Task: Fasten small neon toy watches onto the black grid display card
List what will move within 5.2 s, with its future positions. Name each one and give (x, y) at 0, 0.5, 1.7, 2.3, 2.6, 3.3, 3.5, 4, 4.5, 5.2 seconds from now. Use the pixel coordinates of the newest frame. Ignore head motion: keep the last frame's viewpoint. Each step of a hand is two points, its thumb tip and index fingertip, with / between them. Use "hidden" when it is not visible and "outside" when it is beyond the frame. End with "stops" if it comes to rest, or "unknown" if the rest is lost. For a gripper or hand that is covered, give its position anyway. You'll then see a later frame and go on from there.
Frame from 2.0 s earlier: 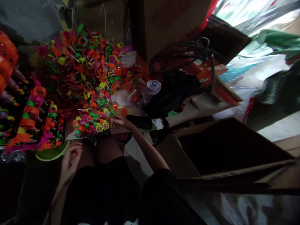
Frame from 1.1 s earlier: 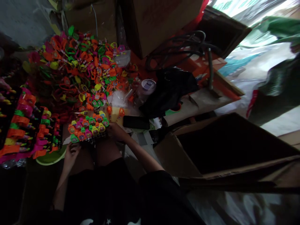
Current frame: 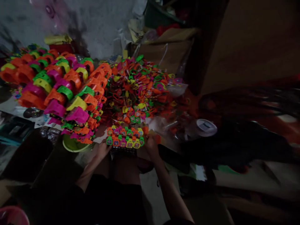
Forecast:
black grid display card with neon watches: (126, 139) (129, 134) (125, 134) (128, 133) (130, 134) (131, 133) (131, 134) (130, 132) (131, 131) (127, 132)
orange toy watch: (146, 130) hidden (122, 145) (120, 142) (119, 142) (118, 142) (118, 142) (118, 143) (118, 143) (114, 144)
orange toy watch: (157, 139) (157, 139) (157, 139) (157, 139) (157, 139) (156, 134) (155, 132) (130, 141) (126, 143) hidden
left hand: (111, 144)/(112, 140) (119, 143)/(117, 135) (119, 150)/(119, 146) (121, 146)/(118, 146) (120, 146)/(118, 146) (120, 146)/(118, 143) (120, 146)/(118, 142) (121, 148)/(118, 143) (120, 148)/(118, 143) (116, 146)/(115, 143)
right hand: (144, 138)/(143, 137) (153, 131)/(154, 133) (120, 150)/(120, 148) (149, 143)/(151, 141) (149, 140)/(150, 141) unknown

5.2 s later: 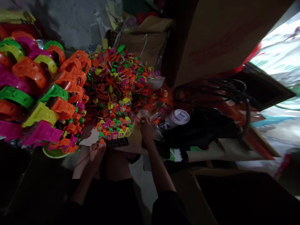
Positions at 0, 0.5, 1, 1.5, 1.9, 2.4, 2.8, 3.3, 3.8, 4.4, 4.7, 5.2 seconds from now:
orange toy watch: hidden hidden (133, 131) (107, 146) (106, 145) (105, 144) (105, 143) (104, 143) (105, 144) (106, 145) stops
left hand: (104, 146)/(103, 143) (101, 149)/(98, 143) (103, 150)/(99, 144) (103, 150)/(100, 144) (101, 150)/(100, 145) (99, 151)/(99, 148) (99, 151)/(100, 148) (101, 152)/(96, 144) (102, 152)/(100, 145) (101, 152)/(100, 148) stops
right hand: (141, 120)/(139, 118) (129, 108)/(127, 108) (124, 136)/(122, 136) (104, 148)/(106, 151) (104, 148)/(101, 146) (103, 146)/(100, 144) (102, 145)/(102, 144) (102, 148)/(100, 143) unknown

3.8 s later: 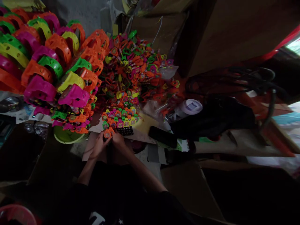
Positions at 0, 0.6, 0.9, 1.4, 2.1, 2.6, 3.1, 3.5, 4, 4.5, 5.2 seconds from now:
green toy watch: hidden hidden hidden hidden hidden hidden hidden (152, 104) (120, 133) (117, 133) (115, 133)

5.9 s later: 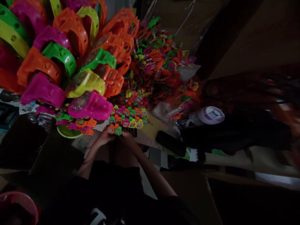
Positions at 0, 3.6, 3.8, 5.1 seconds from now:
green toy watch: hidden (162, 97) (173, 100) (124, 128)
right hand: (118, 134)/(114, 130) (156, 102)/(157, 99) (158, 107)/(157, 105) (121, 130)/(119, 130)

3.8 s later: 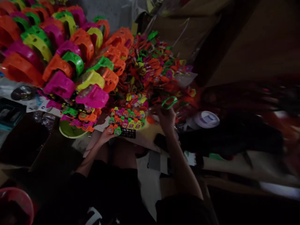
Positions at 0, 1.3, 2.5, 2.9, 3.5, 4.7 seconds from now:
green toy watch: (169, 103) (124, 129) hidden (122, 129) (122, 129) hidden
orange toy watch: hidden hidden hidden hidden (136, 134) (125, 134)
right hand: (156, 109)/(155, 107) (120, 131)/(119, 131) (150, 112)/(149, 109) (143, 108)/(144, 104) (137, 134)/(135, 130) (116, 136)/(117, 133)

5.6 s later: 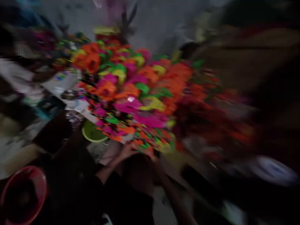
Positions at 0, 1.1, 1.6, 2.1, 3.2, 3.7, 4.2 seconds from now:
orange toy watch: (149, 152) (148, 146) stops
pink toy watch: hidden hidden (196, 130) (174, 156) (158, 147) (154, 146) (153, 146)
left hand: (144, 152)/(143, 148) (141, 146)/(141, 141) (142, 145)/(140, 141) (140, 145)/(139, 142) stops
right hand: (127, 144)/(127, 141) (186, 130)/(184, 129) (187, 131)/(187, 130) (166, 154)/(165, 155) (153, 148)/(151, 150) (150, 147)/(148, 148) (150, 149)/(149, 146)

